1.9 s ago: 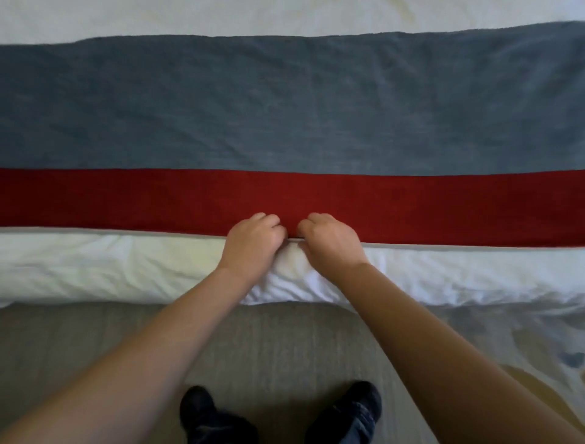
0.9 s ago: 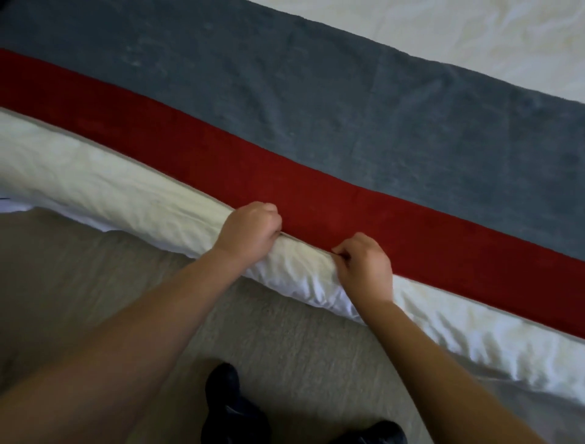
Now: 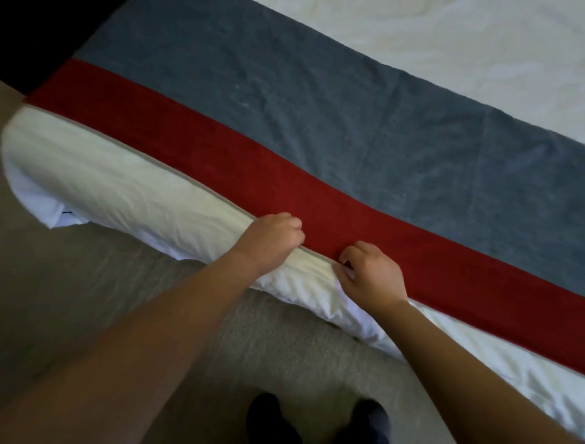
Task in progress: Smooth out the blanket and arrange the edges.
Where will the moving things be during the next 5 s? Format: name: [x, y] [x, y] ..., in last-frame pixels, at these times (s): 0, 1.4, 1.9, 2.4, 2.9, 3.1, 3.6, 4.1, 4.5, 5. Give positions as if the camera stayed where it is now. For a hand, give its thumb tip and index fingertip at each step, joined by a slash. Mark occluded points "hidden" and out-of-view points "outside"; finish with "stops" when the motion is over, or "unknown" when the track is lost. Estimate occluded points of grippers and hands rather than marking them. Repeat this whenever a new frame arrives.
blue-gray blanket with red stripe: [507, 224] [364, 178] [277, 153] [238, 137] [218, 125] [214, 124] [434, 199] [434, 199] [434, 199] [266, 105]
left hand: [290, 239]/[294, 242] [157, 186]/[164, 189] [91, 149]/[96, 153] [43, 111]/[54, 111] [19, 111]/[28, 111] outside/[6, 117] [0, 74]/[9, 58] outside outside outside
right hand: [338, 261]/[344, 262] [216, 206]/[222, 199] [163, 182]/[156, 180] [96, 137]/[107, 128] [80, 139]/[90, 139] [78, 138]/[85, 141] [59, 101]/[81, 93] outside outside [249, 5]/[250, 9]

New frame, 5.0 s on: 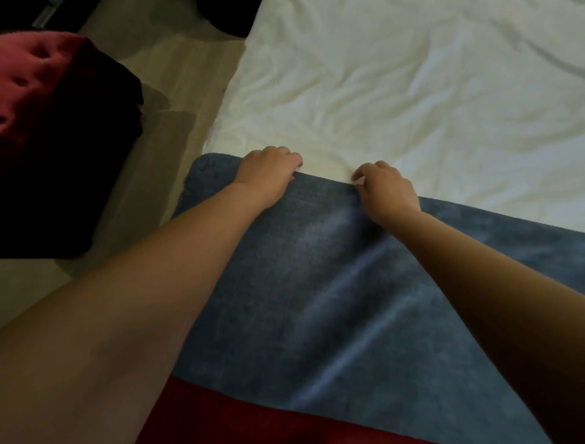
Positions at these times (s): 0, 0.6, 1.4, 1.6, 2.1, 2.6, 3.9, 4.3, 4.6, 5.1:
blue-gray blanket with red stripe: [462, 375] [461, 362] [576, 396] [568, 395] outside outside outside outside outside outside
left hand: [287, 170]/[293, 162] [288, 165]/[293, 168] [427, 203]/[422, 197] [426, 198]/[422, 199] [540, 219]/[523, 221] [544, 219]/[526, 223] outside outside outside outside
right hand: [361, 181]/[356, 178] [351, 181]/[357, 184] [475, 209]/[486, 213] [475, 206]/[477, 210] outside outside outside outside outside outside

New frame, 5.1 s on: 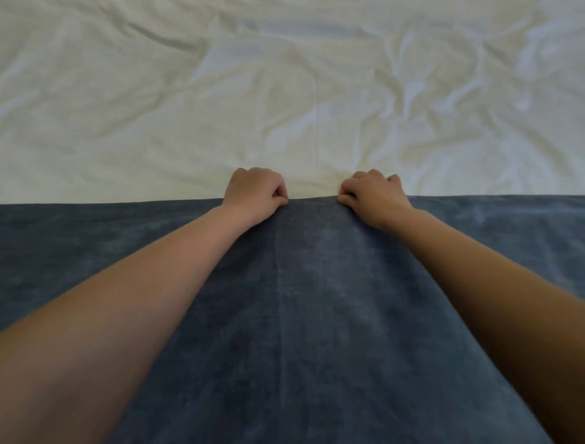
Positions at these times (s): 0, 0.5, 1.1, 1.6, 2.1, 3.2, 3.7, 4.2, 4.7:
blue-gray blanket with red stripe: [352, 362] [321, 350] [306, 337] [313, 331] [354, 348] [291, 315] [291, 315] [323, 337] [329, 361]
left hand: [285, 196]/[284, 199] [360, 197]/[356, 198] [385, 193]/[377, 200] [432, 197]/[422, 206] [516, 192]/[508, 198] outside outside outside outside
right hand: [338, 191]/[341, 198] [425, 191]/[426, 200] [482, 193]/[479, 201] [498, 191]/[499, 197] [572, 191]/[578, 198] outside outside outside outside

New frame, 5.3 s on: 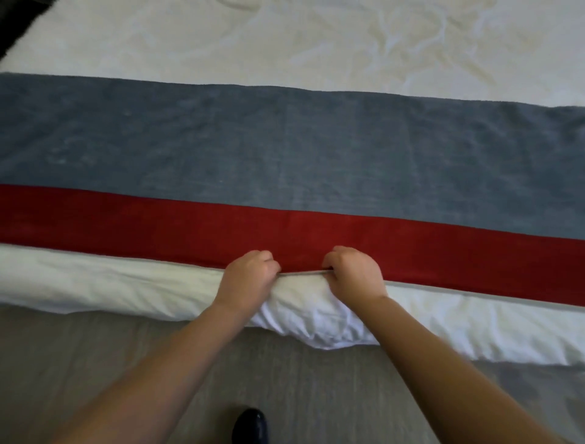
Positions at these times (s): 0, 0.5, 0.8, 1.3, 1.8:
blue-gray blanket with red stripe: [338, 179] [332, 181] [325, 182] [310, 176] [330, 169]
left hand: [267, 279]/[270, 278] [173, 252]/[183, 246] [139, 278]/[146, 270] [117, 267]/[111, 265] [252, 146]/[248, 134]
right hand: [333, 267]/[325, 266] [231, 260]/[234, 251] [232, 267]/[224, 266] [192, 267]/[192, 266] [275, 148]/[285, 144]

